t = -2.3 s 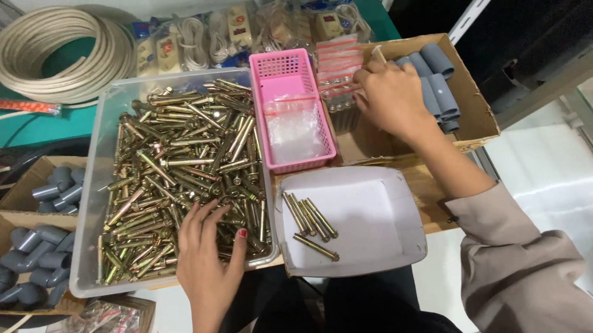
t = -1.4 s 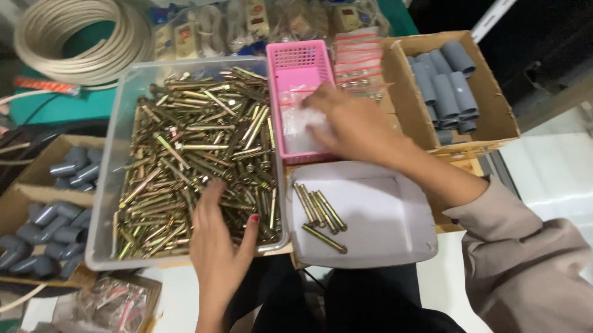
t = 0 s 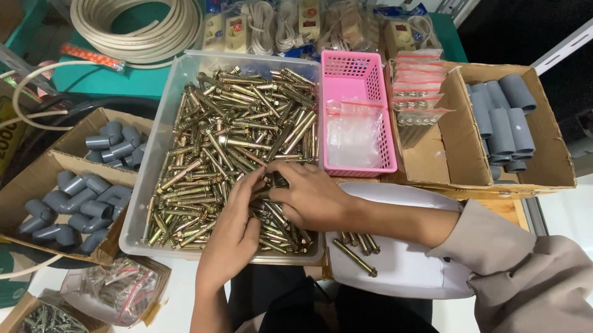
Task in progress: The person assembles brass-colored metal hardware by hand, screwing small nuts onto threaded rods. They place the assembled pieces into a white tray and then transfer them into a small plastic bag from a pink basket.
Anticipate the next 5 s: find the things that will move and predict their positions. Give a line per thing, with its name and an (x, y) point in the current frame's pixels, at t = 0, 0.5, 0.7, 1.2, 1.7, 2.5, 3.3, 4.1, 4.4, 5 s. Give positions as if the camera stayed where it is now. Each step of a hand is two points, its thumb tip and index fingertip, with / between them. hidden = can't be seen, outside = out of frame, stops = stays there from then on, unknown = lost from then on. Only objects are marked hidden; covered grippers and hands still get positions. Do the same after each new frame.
brass anchor bolt: hidden (269, 192) (271, 195) (400, 248) (405, 236) (408, 246) stops
small brass nut: hidden hidden hidden hidden (421, 240) (421, 247) (421, 253) stops
left hand: (250, 223)/(264, 170) (238, 212)/(242, 168) (273, 216)/(254, 171) (409, 251)/(416, 248) (397, 239)/(400, 237) (401, 245)/(400, 245) (399, 245)/(399, 248) (397, 244)/(394, 247) stops
right hand: (284, 203)/(279, 201) (283, 211)/(287, 202) (293, 219)/(302, 208) (411, 255)/(408, 246) (419, 249)/(417, 241) (417, 253)/(421, 261) (428, 254)/(419, 245) (422, 265)/(417, 227) (432, 256)/(415, 229) (431, 256)/(417, 224)

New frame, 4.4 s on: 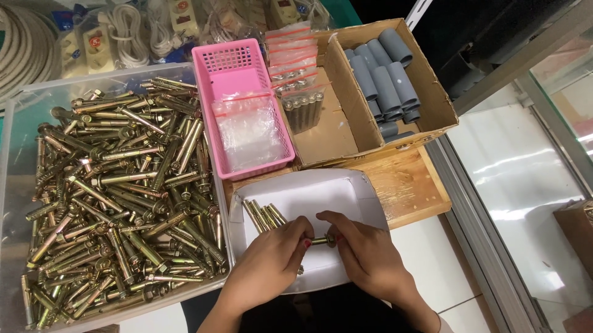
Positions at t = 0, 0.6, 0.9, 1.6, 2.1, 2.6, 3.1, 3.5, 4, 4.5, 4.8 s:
left hand: (307, 239)/(307, 243) (306, 239)/(304, 242) (305, 240)/(306, 244) (306, 241)/(305, 244) (305, 238)/(304, 243) (308, 242)/(308, 243) (305, 240)/(301, 243) (304, 240)/(300, 244) (304, 240)/(298, 245) (303, 240)/(296, 244) (300, 239)/(293, 243)
right hand: (342, 238)/(321, 217) (342, 239)/(322, 211) (338, 234)/(323, 211) (335, 248)/(322, 208) (336, 241)/(326, 204) (341, 248)/(334, 244) (332, 243)/(325, 234) (319, 251)/(320, 239) (319, 249)/(319, 238) (319, 245)/(317, 239) (327, 239)/(321, 241)

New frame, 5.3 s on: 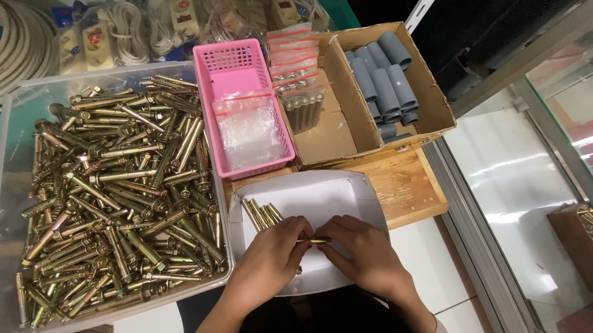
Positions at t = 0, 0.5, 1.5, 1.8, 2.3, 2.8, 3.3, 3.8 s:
brass anchor bolt: (313, 240) (307, 224) (314, 219) (315, 221) (312, 223) (302, 217) (314, 226) (320, 225)
short brass sleeve: hidden hidden hidden hidden hidden (329, 220) (327, 199) hidden
left hand: (307, 242)/(304, 244) (302, 231)/(307, 226) (298, 223)/(304, 213) (303, 227)/(306, 215) (308, 231)/(311, 231) (294, 211)/(292, 229) (309, 234)/(311, 223) (313, 234)/(308, 223)
right hand: (318, 246)/(317, 242) (333, 242)/(316, 204) (336, 231)/(328, 224) (334, 232)/(328, 228) (326, 238)/(320, 234) (335, 230)/(327, 206) (332, 235)/(323, 230) (334, 233)/(325, 231)

